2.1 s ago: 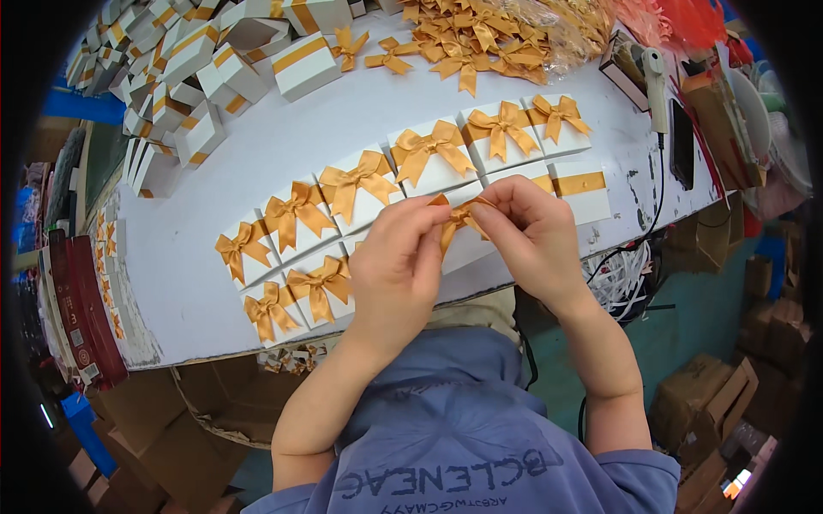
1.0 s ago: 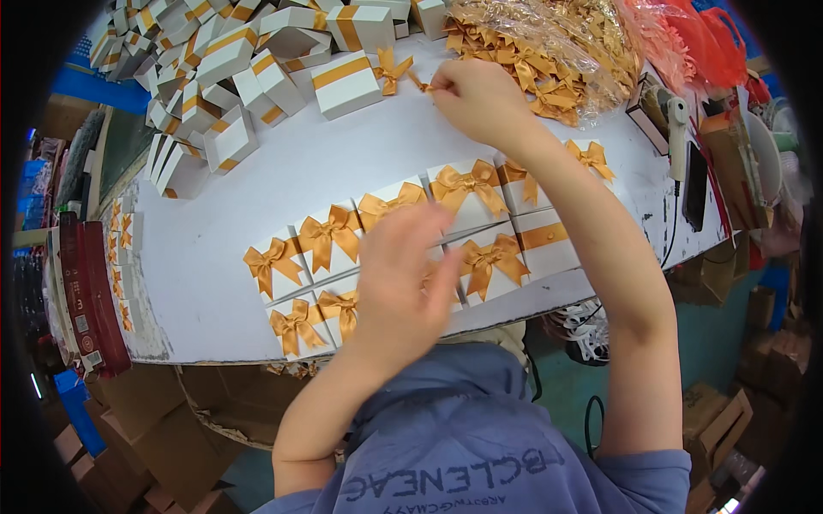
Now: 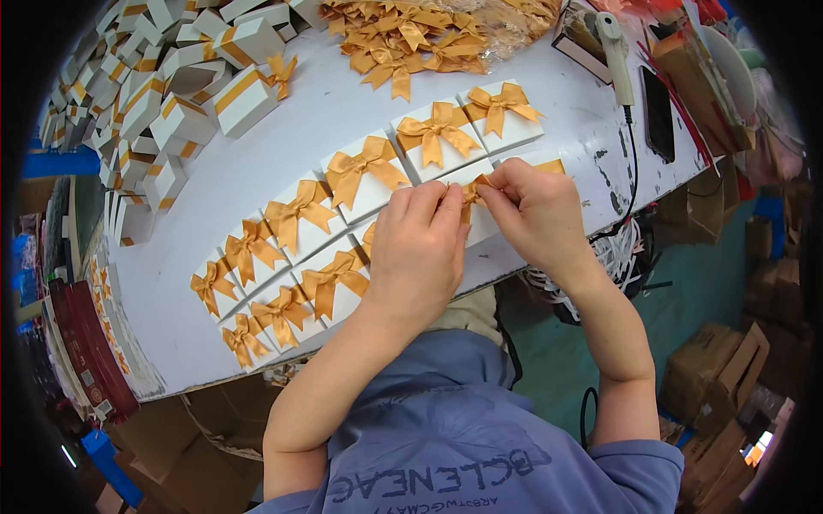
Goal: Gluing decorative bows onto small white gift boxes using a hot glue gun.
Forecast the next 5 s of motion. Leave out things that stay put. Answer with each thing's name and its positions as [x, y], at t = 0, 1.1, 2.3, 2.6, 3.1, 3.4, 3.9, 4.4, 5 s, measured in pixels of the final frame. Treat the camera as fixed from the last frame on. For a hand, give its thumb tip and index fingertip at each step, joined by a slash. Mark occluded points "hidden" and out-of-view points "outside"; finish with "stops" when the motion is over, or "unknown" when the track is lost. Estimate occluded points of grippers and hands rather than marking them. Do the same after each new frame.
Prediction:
gold ribbon bow: hidden [391, 102] [530, 174] [525, 173] [530, 181] stops
white box with gold bow: [216, 285] [216, 285] [216, 285] [216, 285] [216, 285] [216, 285] [234, 278] [127, 326] [115, 309]
left hand: [459, 231]/[460, 192] [368, 93]/[346, 104] [522, 218]/[522, 170] [527, 249]/[523, 178] [505, 345]/[515, 293] [243, 325]/[194, 294] [277, 279]/[227, 240] [140, 311]/[120, 315] [281, 282]/[202, 198]
right hand: [485, 188]/[496, 190] [417, 111]/[420, 84] [544, 180]/[556, 149] [529, 227]/[537, 174] [550, 228]/[569, 159] [384, 303]/[367, 212] [281, 310]/[249, 241] unknown

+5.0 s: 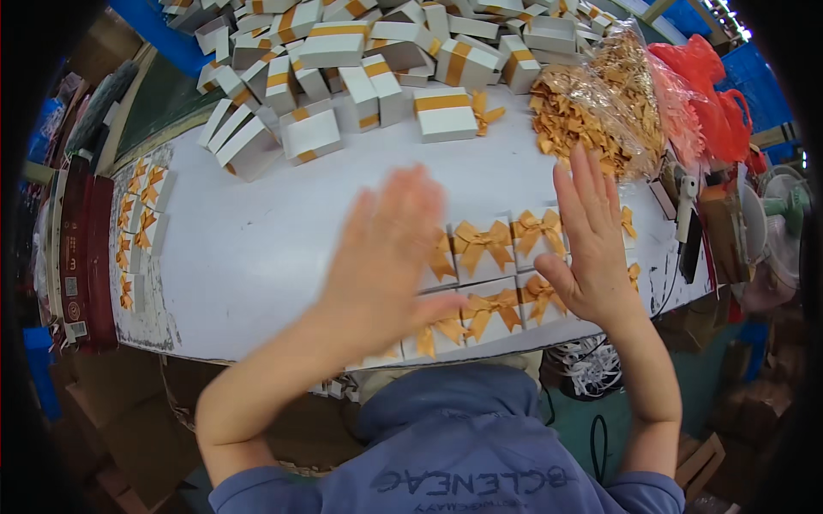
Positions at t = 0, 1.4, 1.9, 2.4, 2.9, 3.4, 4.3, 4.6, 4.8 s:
gold ribbon bow: [631, 275] [631, 275] [631, 275] [603, 281] hidden hidden hidden hidden hidden
white box with gold bow: [420, 257] [420, 257] [420, 257] [394, 261] [234, 346] hidden hidden hidden hidden
white box with gold bow: [435, 257] [435, 257] [435, 257] [435, 257] [257, 330] hidden hidden hidden hidden
white box with gold bow: [484, 248] [484, 248] [484, 248] [484, 248] [280, 318] hidden hidden hidden hidden
white box with gold bow: [538, 236] [538, 236] [538, 236] [538, 236] [304, 311] hidden hidden hidden hidden
white box with gold bow: [624, 227] [624, 227] [624, 227] [596, 225] [332, 305] hidden hidden hidden hidden
white box with gold bow: [383, 352] [383, 352] [383, 352] [360, 349] hidden hidden hidden hidden hidden
white box with gold bow: [433, 332] [433, 332] [433, 332] [402, 332] hidden hidden hidden hidden hidden
white box with gold bow: [491, 312] [491, 312] [491, 312] [491, 312] [304, 389] hidden hidden hidden hidden
white gift box with gold ribbon: [541, 298] [541, 298] [541, 298] [541, 298] [328, 390] hidden hidden hidden hidden
white gift box with gold ribbon: [595, 280] [595, 280] [595, 280] [595, 280] [365, 398] hidden hidden hidden hidden
white gift box with gold ribbon: [630, 279] [630, 279] [630, 279] [606, 284] hidden hidden hidden hidden hidden
white box lid with gold stripe: hidden hidden hidden hidden [223, 118] [223, 118] [223, 118] [301, 141] [317, 180]
white box lid with gold stripe: hidden hidden hidden hidden [236, 126] [236, 126] [236, 126] [324, 173] [339, 218]
white box lid with gold stripe: hidden hidden hidden hidden [254, 146] [254, 146] [254, 146] [341, 188] [357, 230]
white box lid with gold stripe: [311, 134] [311, 134] [311, 134] [311, 134] [311, 134] [311, 134] [311, 134] [356, 130] [413, 151]
left hand: [441, 293]/[422, 183] [480, 354]/[479, 276] [463, 309]/[437, 227] [379, 291]/[361, 234] [195, 291]/[178, 257] [195, 216]/[175, 191] [206, 141]/[197, 118] [334, 210]/[320, 157] [330, 236]/[309, 183]
right hand: [531, 258]/[558, 175] [526, 290]/[544, 222] [608, 240]/[634, 196] [599, 260]/[610, 212] [343, 364]/[338, 301] [540, 198]/[550, 159] [504, 182]/[503, 131] [387, 172]/[373, 144] [429, 184]/[427, 171]

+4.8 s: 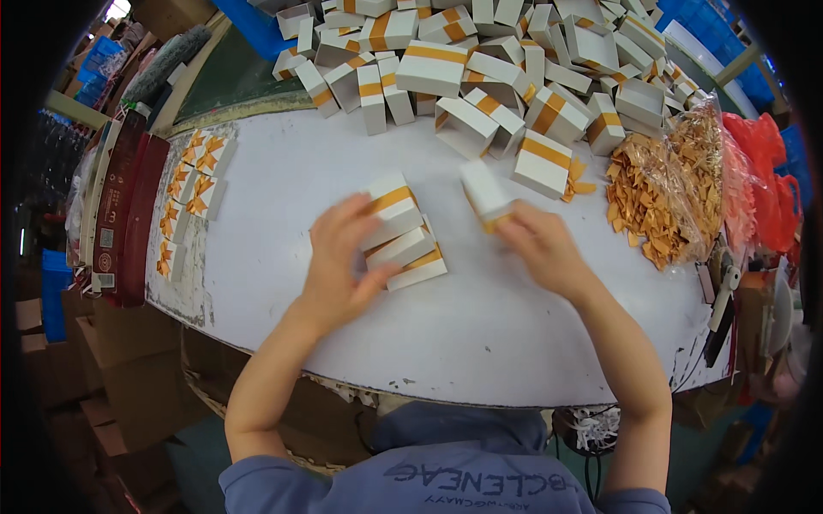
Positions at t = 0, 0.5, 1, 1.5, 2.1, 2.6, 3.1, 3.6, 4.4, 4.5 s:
white box lid with gold stripe: [388, 208] [313, 214] [285, 233] [301, 244] [308, 303] [310, 322] [330, 342] [355, 347] stops
white box lid with gold stripe: [401, 247] [372, 286] [372, 286] [360, 293] [357, 312] [378, 329] [394, 339] [416, 349] stops
white box lid with gold stripe: [419, 266] [409, 267] [418, 283] [442, 293] [479, 336] stops
white box lid with gold stripe: [486, 195] [525, 217] [525, 217] [525, 217] [519, 228] [537, 337] stops
white box lid with gold stripe: [543, 163] [543, 163] [543, 163] [543, 163] [543, 163] [542, 169] [559, 316] [586, 348] stops
white box lid with gold stripe: hidden [498, 116] [498, 116] [498, 116] [498, 116] [498, 116] [498, 116] [498, 116] [524, 219] [567, 257]
white box lid with gold stripe: hidden hidden hidden hidden hidden hidden hidden hidden [415, 179] [397, 192]
left hand: [389, 263]/[379, 208] [296, 227]/[293, 199] [295, 237]/[274, 218] [345, 329]/[354, 252] [358, 356]/[325, 290] [389, 373]/[362, 299] [408, 378]/[386, 314] [440, 230]/[432, 149] [410, 206]/[400, 157] [396, 217]/[386, 166]
right hand: [495, 231]/[495, 217] [386, 316]/[394, 247] [429, 276]/[396, 238] [457, 332]/[460, 281] [507, 274]/[512, 226] [556, 190]/[560, 160] [571, 344]/[540, 288] [534, 221]/[538, 150] [543, 236]/[534, 187] [573, 274]/[569, 218]

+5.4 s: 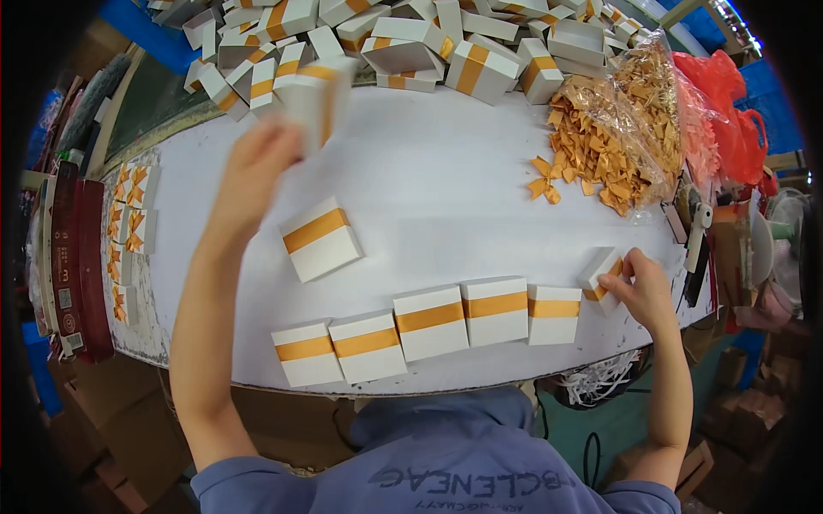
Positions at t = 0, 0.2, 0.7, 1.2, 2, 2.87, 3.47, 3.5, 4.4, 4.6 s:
white box lid with gold stripe: [604, 279] [600, 299] stops
white box lid with gold stripe: [321, 239] [321, 239] [321, 239] [321, 239] [319, 222] [331, 229] [312, 230] [314, 230] [348, 258] [348, 258]
white box lid with gold stripe: [315, 105] [208, 225] [239, 251] [277, 268] [275, 254] [275, 254] [278, 253] [280, 252] hidden hidden
white box lid with gold stripe: [481, 69] [481, 69] [433, 163] [430, 167] [419, 203] [407, 216] [433, 240] stops
white box lid with gold stripe: hidden hidden [400, 44] [361, 59] [525, 193] [502, 213] [498, 230] stops
white box lid with gold stripe: hidden hidden hidden hidden [463, 119] [574, 214] [553, 234] stops
white box lid with gold stripe: hidden hidden hidden hidden [428, 63] [428, 63] [428, 63] [428, 63] [413, 66] [303, 143]
left hand: [289, 137]/[302, 131] [183, 243]/[208, 226] [251, 269]/[222, 221] [320, 307]/[279, 220] [403, 249]/[385, 177] [477, 256]/[477, 193] [294, 278]/[265, 210] [297, 277]/[271, 207] [392, 58]/[379, 27] [265, 154]/[276, 123]
right hand: [604, 274]/[629, 265] [555, 164]/[576, 139] [447, 156]/[455, 123] [386, 65]/[381, 62] [556, 170]/[537, 180] [557, 242]/[585, 186] [589, 276]/[613, 235] [582, 266]/[605, 224] [603, 218]/[610, 190] [625, 238]/[632, 213]

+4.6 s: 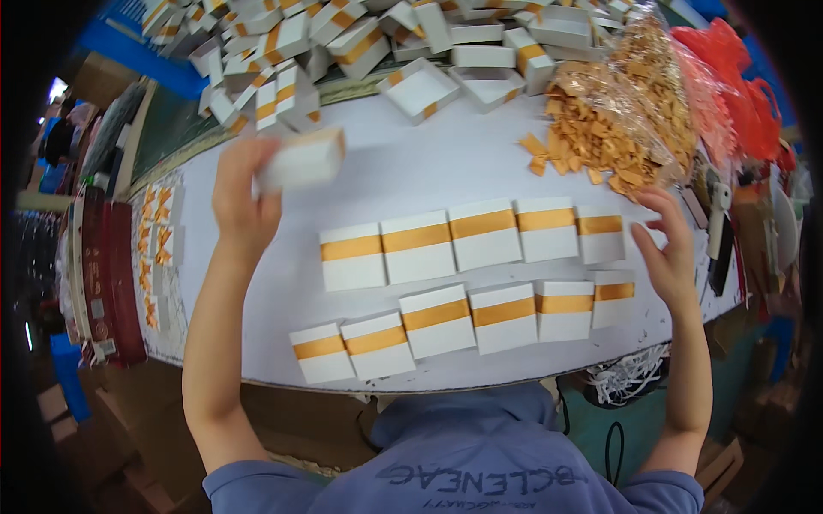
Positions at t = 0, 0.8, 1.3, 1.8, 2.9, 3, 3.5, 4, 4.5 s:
white box lid with gold stripe: [321, 353] [321, 353] [335, 352] [387, 355] stops
white box lid with gold stripe: [564, 310] [564, 310] [567, 308] [612, 293] stops
white box lid with gold stripe: [613, 298] [613, 298] [610, 299] [651, 287] stops
white box lid with gold stripe: [305, 159] [311, 275] [318, 293] [371, 290] stops
white hot glue gun: [719, 209] [719, 209] [719, 209] [719, 209] [719, 209] [719, 209] [732, 210] [733, 237] [732, 193]
left hand: [273, 172]/[278, 143] [318, 309]/[311, 252] [350, 345]/[324, 285] [396, 278]/[405, 224] [542, 113]/[573, 108] [535, 120]/[573, 114] [615, 186]/[637, 175] [713, 280]/[711, 264] [716, 242]/[713, 223]
right hand: [637, 226]/[641, 199] [593, 238]/[596, 203] [569, 306]/[588, 256] [689, 249]/[723, 231] [641, 168]/[670, 129] [665, 208]/[700, 182] [713, 218]/[723, 216] [727, 266]/[728, 250] [759, 193]/[763, 195]

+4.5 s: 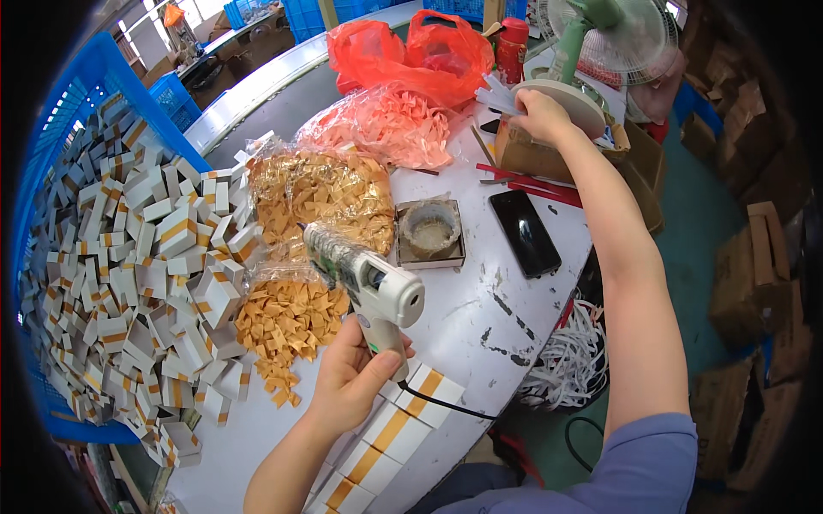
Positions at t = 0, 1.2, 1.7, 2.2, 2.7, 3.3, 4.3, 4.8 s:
white hot glue gun: [373, 285] [417, 294] [414, 458] [308, 509] [308, 507] [330, 479] [380, 422] [417, 391]
translucent glue stick: [504, 98] [515, 319] [418, 432] [337, 501] [329, 512] [352, 505] [428, 423] [483, 384]
left hand: [395, 353]/[394, 324] [444, 359]/[428, 333] [437, 497]/[409, 478] outside outside/[262, 504] outside/[315, 513] [386, 500]/[352, 474] [409, 475]/[377, 444]
right hand: [512, 115]/[519, 108] [522, 334]/[517, 335] outside/[408, 460] outside outside/[327, 512] [348, 504]/[346, 491] [393, 450]/[391, 439] [426, 420]/[423, 404]

